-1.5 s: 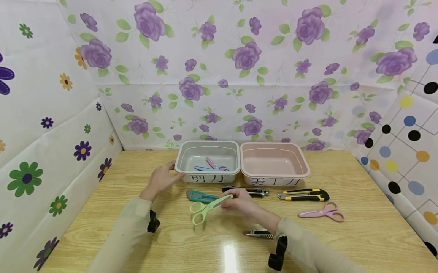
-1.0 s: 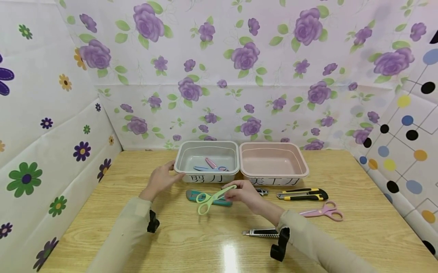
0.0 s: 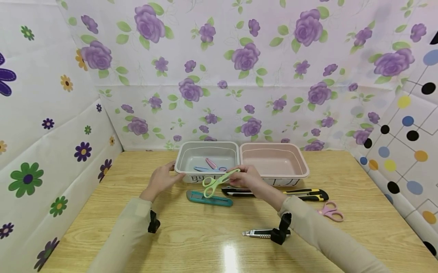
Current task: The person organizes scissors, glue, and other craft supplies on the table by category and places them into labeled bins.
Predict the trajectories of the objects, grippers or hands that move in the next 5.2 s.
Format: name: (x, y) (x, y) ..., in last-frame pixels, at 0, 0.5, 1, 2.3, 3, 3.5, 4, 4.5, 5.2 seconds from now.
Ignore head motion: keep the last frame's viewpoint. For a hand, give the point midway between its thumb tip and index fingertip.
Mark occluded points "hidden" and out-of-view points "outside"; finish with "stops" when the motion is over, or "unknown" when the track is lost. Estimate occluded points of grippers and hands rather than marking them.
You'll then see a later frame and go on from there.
light green scissors: (218, 182) (219, 174) (219, 165) (221, 162) (218, 165) (216, 166) (211, 168) (204, 170) (204, 170)
right hand: (226, 173) (227, 164) (227, 156) (228, 154) (222, 159) (222, 159) (223, 158) (229, 155) (256, 162)

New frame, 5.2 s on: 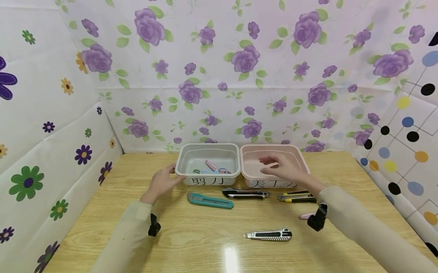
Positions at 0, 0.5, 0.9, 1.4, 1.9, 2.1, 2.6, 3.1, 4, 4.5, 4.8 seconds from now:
pink scissors: (309, 216) (309, 216) (309, 216) (309, 216) (323, 212) (323, 212) (322, 213) (320, 211) (316, 209) (306, 203) (297, 197)
right hand: (256, 164) (285, 172) (305, 177) (320, 198) (320, 206) (321, 210) (323, 214) (324, 214) (319, 210) (308, 203) (299, 198)

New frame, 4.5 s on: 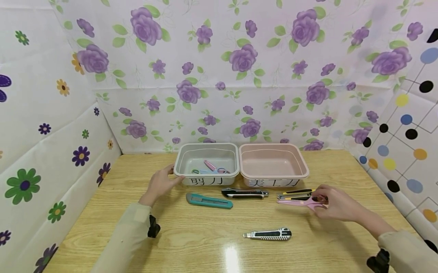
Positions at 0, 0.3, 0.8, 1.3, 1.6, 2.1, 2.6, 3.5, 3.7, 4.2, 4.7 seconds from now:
pink scissors: (305, 203) (295, 198) (279, 188) (267, 180) (260, 174) (251, 165) (244, 160) (227, 160) (225, 161) (220, 162) (214, 164)
right hand: (307, 202) (298, 197) (282, 188) (271, 179) (263, 173) (256, 166) (248, 160) (232, 160) (229, 161) (224, 162) (218, 164)

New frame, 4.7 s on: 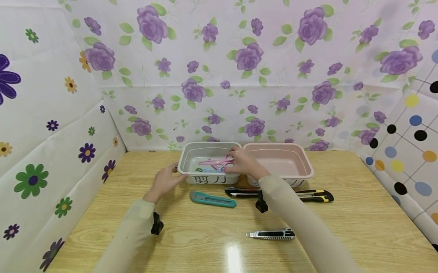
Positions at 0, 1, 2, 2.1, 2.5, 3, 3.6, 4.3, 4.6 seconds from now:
right hand: (222, 163) (218, 162) (217, 158) (218, 157) (222, 156) (231, 156) (246, 164) (261, 192) (269, 205)

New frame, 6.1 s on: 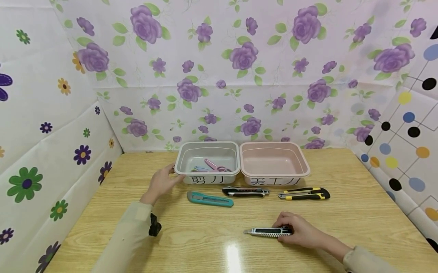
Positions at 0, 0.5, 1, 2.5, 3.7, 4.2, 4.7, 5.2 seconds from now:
white and black utility knife: (269, 231) (269, 226) (271, 212) (281, 165) (275, 158) (273, 159) (272, 161) (271, 163)
right hand: (270, 231) (270, 225) (272, 211) (283, 166) (275, 160) (275, 160) stops

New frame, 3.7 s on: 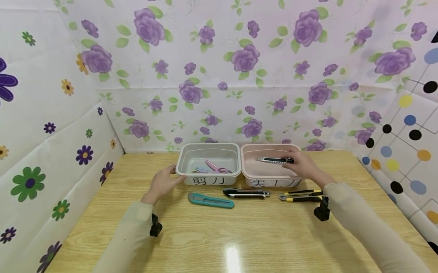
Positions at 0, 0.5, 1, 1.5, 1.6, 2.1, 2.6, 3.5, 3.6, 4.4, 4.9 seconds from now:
right hand: (276, 161) (276, 162) (275, 163) (273, 164) (273, 164) (274, 159) (282, 154) (301, 161) (303, 162) (312, 178) (310, 189)

